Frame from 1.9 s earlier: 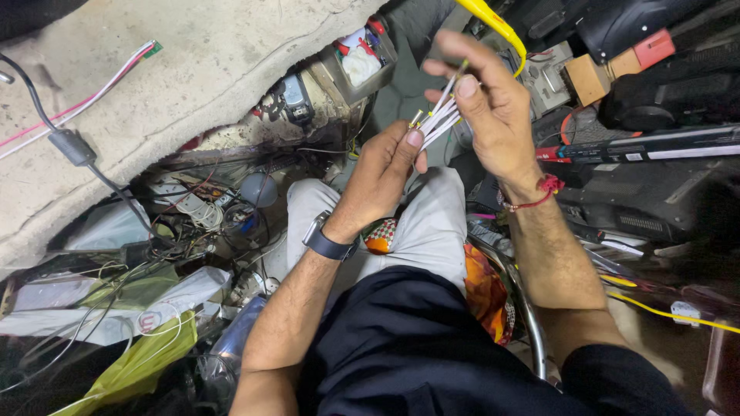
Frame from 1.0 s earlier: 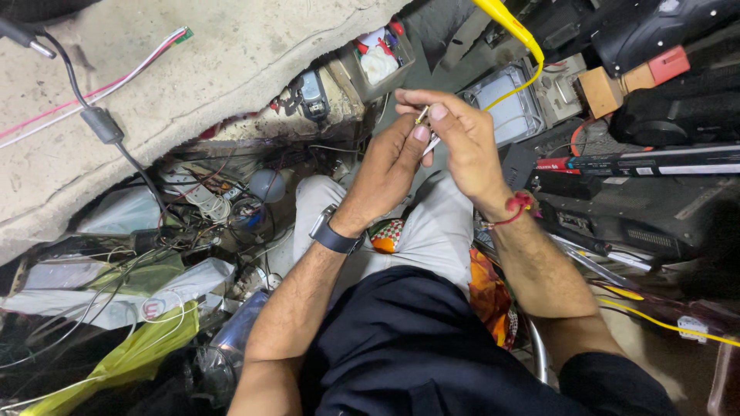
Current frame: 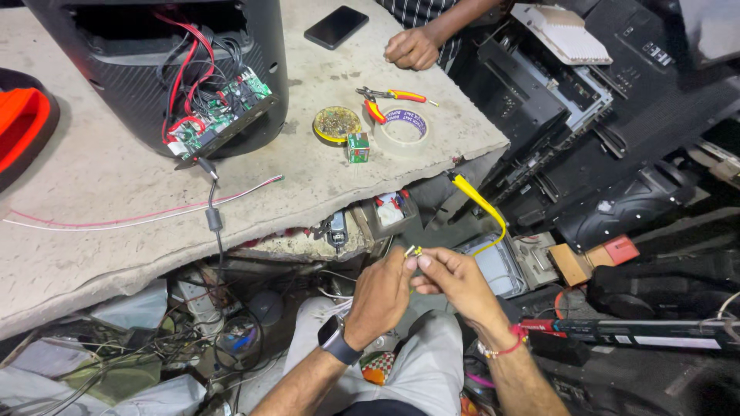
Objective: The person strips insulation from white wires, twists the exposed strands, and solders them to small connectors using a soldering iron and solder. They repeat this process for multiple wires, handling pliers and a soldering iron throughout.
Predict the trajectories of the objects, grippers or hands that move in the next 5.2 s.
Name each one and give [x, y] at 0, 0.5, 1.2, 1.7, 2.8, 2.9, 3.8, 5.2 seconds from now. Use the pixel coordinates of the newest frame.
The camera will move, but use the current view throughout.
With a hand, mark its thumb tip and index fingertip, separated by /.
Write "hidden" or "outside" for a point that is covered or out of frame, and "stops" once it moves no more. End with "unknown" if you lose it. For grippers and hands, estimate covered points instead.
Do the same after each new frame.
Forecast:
bundle of white wires with metal tips: [387, 277] [391, 282] [391, 315] [379, 350] [366, 270] [365, 269] [368, 260] [388, 296]
left hand: [413, 259]/[404, 265] [406, 261]/[398, 271] [420, 297]/[416, 299] [410, 330]/[406, 345] [351, 274]/[364, 294] [350, 272]/[362, 292] [350, 267]/[372, 281] [393, 311]/[392, 317]
right hand: [425, 260]/[412, 256] [417, 270]/[416, 251] [426, 271]/[421, 276] [399, 307]/[413, 312] [457, 188]/[444, 219] [473, 183]/[443, 215] [448, 224]/[436, 210] [429, 250]/[404, 246]

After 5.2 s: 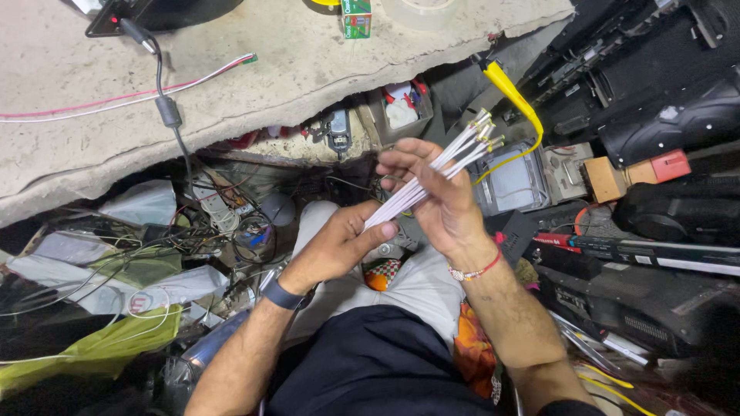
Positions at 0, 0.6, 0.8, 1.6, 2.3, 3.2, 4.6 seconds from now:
bundle of white wires with metal tips: [387, 211] [379, 219] [368, 219] [343, 206] [277, 255] [264, 246] [293, 243]
left hand: [392, 228]/[392, 233] [352, 253]/[345, 253] [320, 275]/[308, 278] [259, 256]/[270, 254] [288, 263]/[288, 242] [272, 253]/[264, 253] [303, 243]/[300, 232]
right hand: [440, 160]/[410, 154] [494, 121]/[459, 173] [468, 137]/[447, 177] [421, 135]/[421, 168] [254, 242]/[267, 238] [244, 218]/[282, 219] [294, 229]/[295, 197]

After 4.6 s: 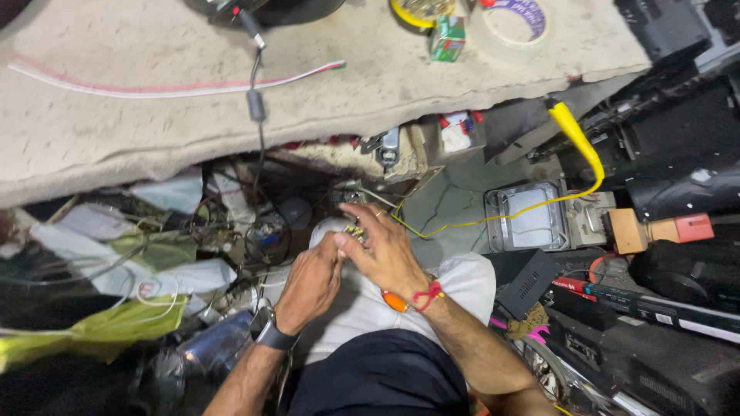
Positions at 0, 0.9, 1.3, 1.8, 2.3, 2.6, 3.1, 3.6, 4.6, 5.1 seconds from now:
bundle of white wires with metal tips: [333, 252] [319, 295] [318, 296] [303, 295] [314, 287] [308, 294] [310, 289] [313, 298] [308, 300] [324, 304]
left hand: [342, 253]/[339, 241] [343, 280]/[341, 272] [339, 279]/[347, 283] [329, 274]/[329, 278] [338, 270]/[335, 259] [327, 276]/[327, 266] [317, 286]/[320, 279] [329, 294]/[333, 288] [330, 291]/[334, 289] [344, 299]/[343, 298]
right hand: [339, 238]/[344, 205] [345, 268]/[343, 256] [348, 267]/[347, 260] [328, 270]/[328, 235] [324, 248]/[334, 246] [314, 252]/[329, 253] [305, 251]/[321, 266] [310, 268]/[329, 279] [323, 284]/[330, 249] [344, 284]/[350, 279]

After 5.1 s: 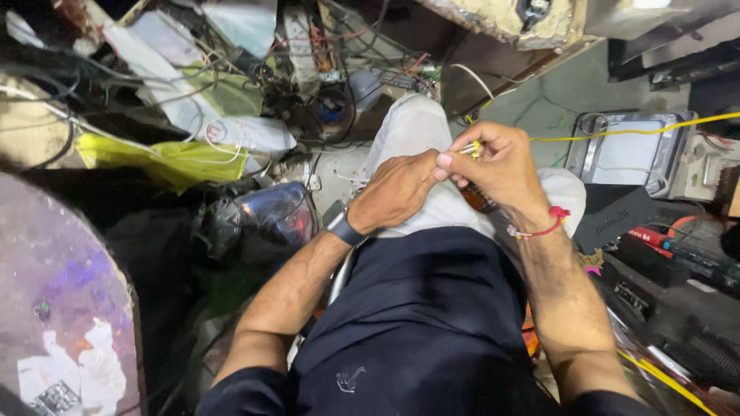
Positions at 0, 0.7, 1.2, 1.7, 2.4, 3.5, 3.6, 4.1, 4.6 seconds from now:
bundle of white wires with metal tips: [416, 173] [404, 188] [401, 188] [403, 189] [409, 188] [406, 181] [396, 176] [342, 115] [332, 124]
left hand: [445, 171]/[440, 172] [440, 175]/[433, 179] [439, 176]/[432, 180] [440, 177]/[433, 178] [445, 180]/[437, 183] [431, 186]/[419, 179] [426, 183]/[419, 175] [322, 124]/[348, 130] [331, 117]/[346, 111]
right hand: [445, 157]/[452, 153] [448, 159]/[450, 149] [446, 157]/[448, 147] [445, 165]/[447, 150] [457, 161]/[455, 154] [447, 195]/[452, 177] [433, 197]/[443, 181] [369, 143]/[382, 140] [369, 157]/[373, 158]

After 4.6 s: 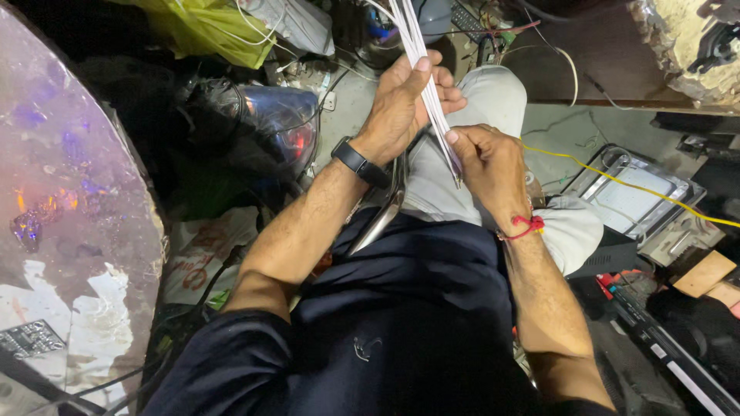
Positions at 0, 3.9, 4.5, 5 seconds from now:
bundle of white wires with metal tips: [422, 72] hidden outside outside
right hand: [450, 134]/[450, 134] [531, 190]/[523, 203] [526, 186]/[517, 199] [525, 190]/[515, 202]

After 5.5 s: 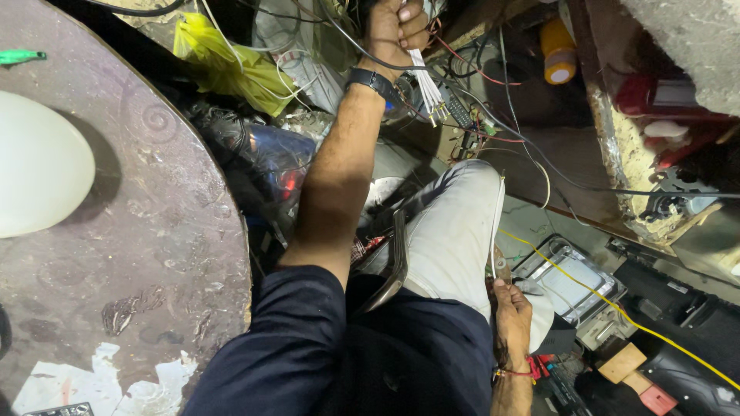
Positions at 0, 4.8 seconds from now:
single white wire with metal tips: [495, 237] [493, 197]
left hand: outside [461, 133]/[456, 129]
right hand: [499, 277]/[490, 284] [478, 229]/[483, 218]

